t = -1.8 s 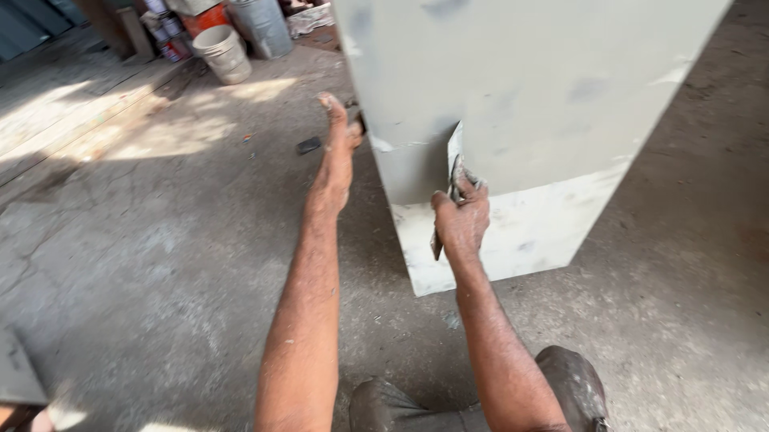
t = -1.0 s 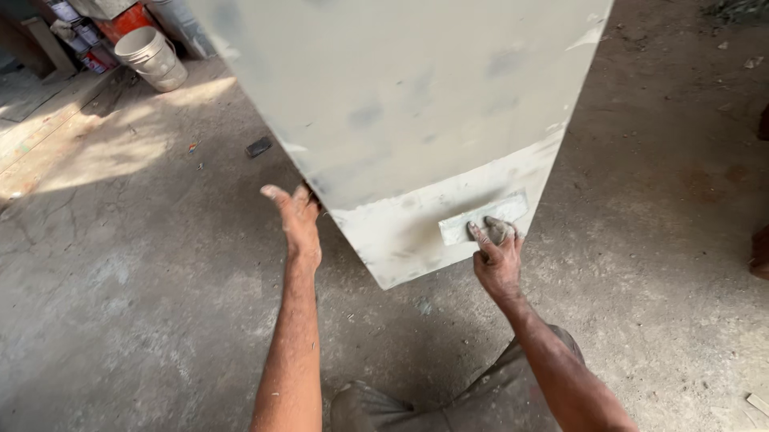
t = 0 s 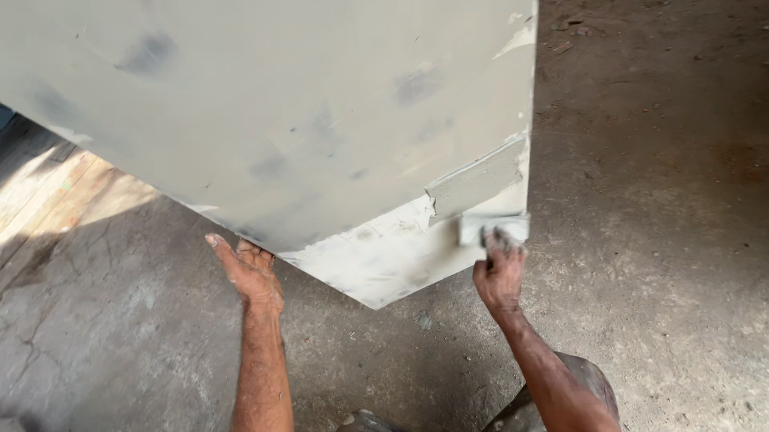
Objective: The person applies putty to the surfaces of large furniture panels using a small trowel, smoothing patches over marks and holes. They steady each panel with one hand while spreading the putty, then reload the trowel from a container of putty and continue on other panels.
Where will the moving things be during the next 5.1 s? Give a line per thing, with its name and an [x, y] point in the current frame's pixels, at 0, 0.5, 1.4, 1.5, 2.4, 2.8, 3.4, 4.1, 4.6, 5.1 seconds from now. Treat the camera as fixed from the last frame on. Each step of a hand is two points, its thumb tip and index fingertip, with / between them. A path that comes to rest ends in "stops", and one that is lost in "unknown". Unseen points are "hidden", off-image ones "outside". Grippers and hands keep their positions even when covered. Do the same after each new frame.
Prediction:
small putty trowel: [494, 230] [509, 180] [439, 204] [411, 220] [314, 296] [495, 229] [472, 180] [317, 292] [495, 239] [487, 218]
left hand: [209, 244]/[243, 230] [167, 234]/[218, 212] [194, 216]/[216, 205] [194, 214]/[221, 200] [221, 216]/[250, 189] [227, 225]/[261, 204] [226, 221]/[251, 212] [224, 218]/[263, 200] [277, 266]/[300, 249] [281, 285]/[302, 276]
right hand: [484, 249]/[482, 213] [492, 212]/[512, 192] [411, 227]/[436, 205] [382, 236]/[408, 217] [296, 293]/[298, 286] [475, 237]/[495, 217] [459, 206]/[463, 188] [313, 319]/[320, 297] [492, 267]/[471, 244] [467, 240]/[455, 222]

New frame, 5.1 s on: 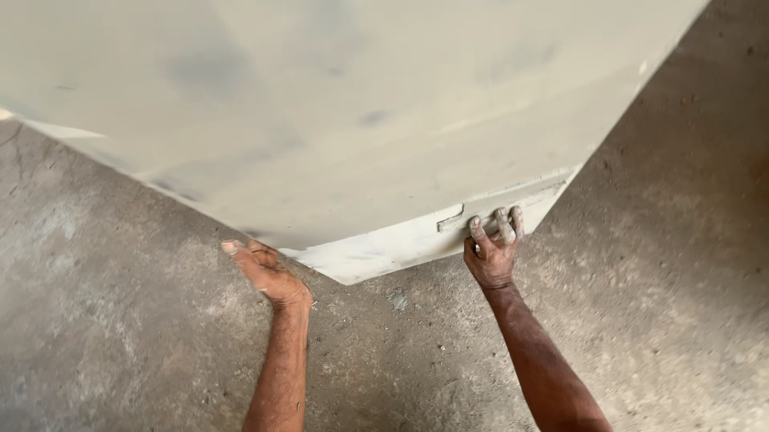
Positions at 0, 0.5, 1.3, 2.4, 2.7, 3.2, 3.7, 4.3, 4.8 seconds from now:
small putty trowel: [501, 204] [537, 237] [550, 184] [320, 244] [305, 281] [566, 209] [542, 177] [334, 236] [380, 239]
left hand: [229, 254]/[259, 242] [193, 234]/[207, 214] [172, 228]/[232, 190] [200, 239]/[258, 196] [226, 237]/[267, 202] [197, 214]/[233, 184] [206, 217]/[254, 185] [200, 226]/[251, 181] [194, 220]/[263, 189]
right hand: [470, 224]/[464, 203] [510, 242]/[537, 216] [517, 211]/[538, 183] [265, 257]/[302, 240] [284, 307]/[303, 275] [537, 228]/[577, 205] [520, 209]/[526, 187] [322, 273]/[339, 249] [374, 268]/[352, 248]

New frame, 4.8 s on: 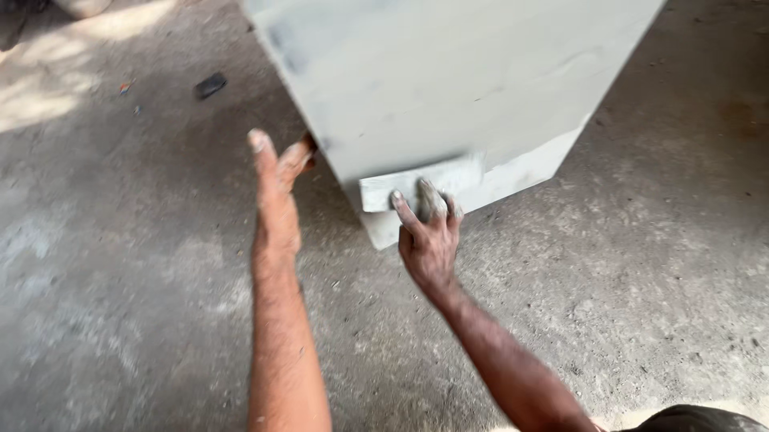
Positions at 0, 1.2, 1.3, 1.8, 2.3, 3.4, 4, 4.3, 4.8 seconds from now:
small putty trowel: [421, 184] [532, 113] [507, 124] [331, 210] [567, 194] [548, 168] [534, 166] [472, 191] [387, 222]
left hand: [254, 148]/[304, 136] [258, 145]/[286, 131] [258, 141]/[291, 133] [263, 146]/[279, 129] [283, 178]/[288, 168] [282, 195]/[301, 195] [291, 185]/[281, 177] [281, 180]/[292, 179] [296, 188]/[316, 182]
right hand: [413, 219]/[396, 192] [513, 147]/[529, 119] [490, 157]/[504, 130] [334, 251]/[334, 218] [547, 217]/[562, 188] [540, 178]/[537, 167] [513, 185]/[527, 166] [443, 201]/[452, 191] [353, 224]/[386, 211]

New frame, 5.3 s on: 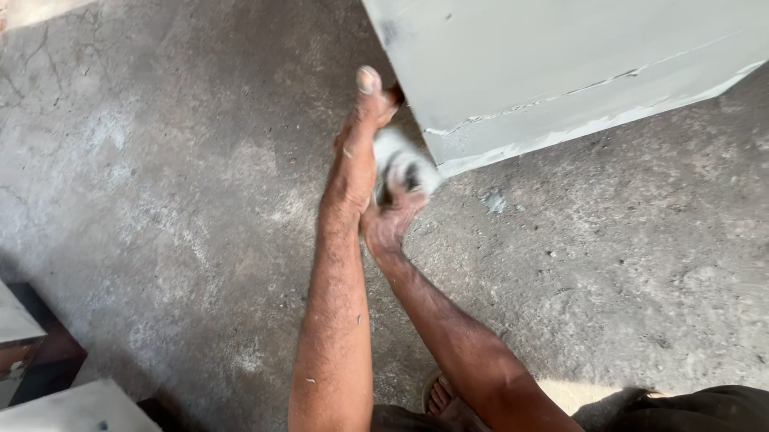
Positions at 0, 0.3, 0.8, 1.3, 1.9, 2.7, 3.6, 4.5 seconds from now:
small putty trowel: [404, 166] [595, 187] outside [510, 136] [471, 205] [730, 127] [615, 128] [725, 103]
left hand: [359, 95]/[363, 86] [326, 60]/[339, 63] [327, 49]/[349, 79] [328, 58]/[329, 63] [334, 45]/[334, 45] [343, 136]/[375, 114] [365, 158]/[373, 123] [394, 140]/[366, 124]
right hand: [362, 172]/[390, 155] [560, 179]/[597, 170] [738, 73]/[757, 47] [490, 159]/[507, 127] [468, 209]/[462, 193] [670, 145]/[724, 120] [575, 117]/[618, 124] [689, 139]/[723, 97]

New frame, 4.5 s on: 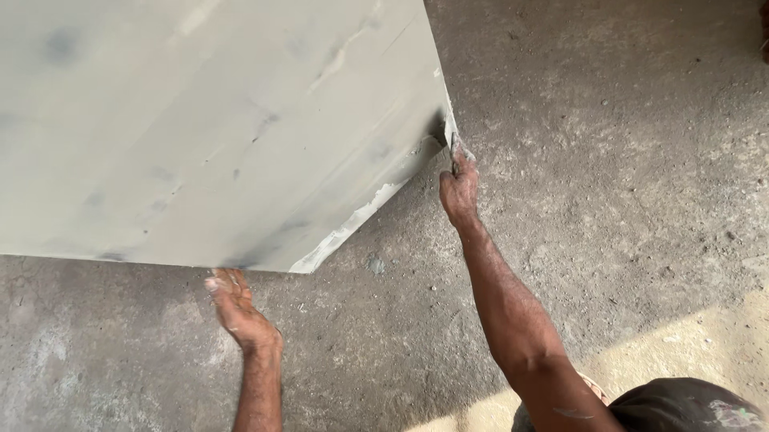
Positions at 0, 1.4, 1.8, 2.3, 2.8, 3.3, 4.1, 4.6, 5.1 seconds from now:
small putty trowel: [453, 142] [399, 208] [406, 174] [449, 166] [383, 193] [368, 217] [361, 224] [294, 278] [302, 284]
left hand: [207, 286]/[211, 270] [223, 296]/[239, 269] [217, 296]/[242, 271] [216, 295]/[239, 270] [217, 289]/[239, 269] [220, 297]/[239, 268] [200, 278]/[238, 249] [214, 282]/[253, 251] [216, 285]/[258, 251]
right hand: [447, 173]/[452, 137] [376, 201]/[393, 193] [371, 172]/[410, 150] [424, 168]/[447, 150] [365, 211]/[386, 183] [343, 233]/[364, 206] [341, 245]/[348, 217] [255, 286]/[278, 262] [267, 276]/[299, 244]

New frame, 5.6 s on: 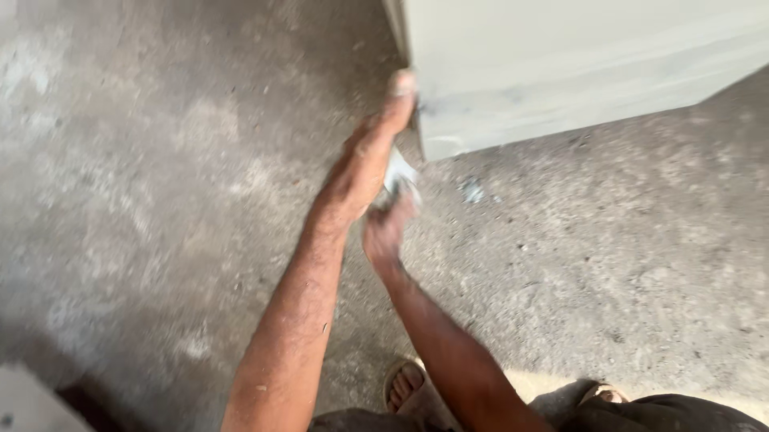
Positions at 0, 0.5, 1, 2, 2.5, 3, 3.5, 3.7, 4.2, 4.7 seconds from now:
small putty trowel: [399, 176] [552, 131] [430, 155] [703, 125] [483, 158] [674, 199] [705, 151] [720, 123] hidden hidden
left hand: [396, 93]/[406, 84] [401, 89]/[396, 74] [394, 97]/[396, 82] [262, 12]/outside unknown
right hand: [389, 170]/[418, 142] [509, 138]/[558, 105] [391, 173]/[427, 117] [706, 154]/[714, 158] [493, 184]/[493, 175] [646, 201]/[641, 185] [715, 134]/[700, 118] [733, 106]/[723, 90] unknown

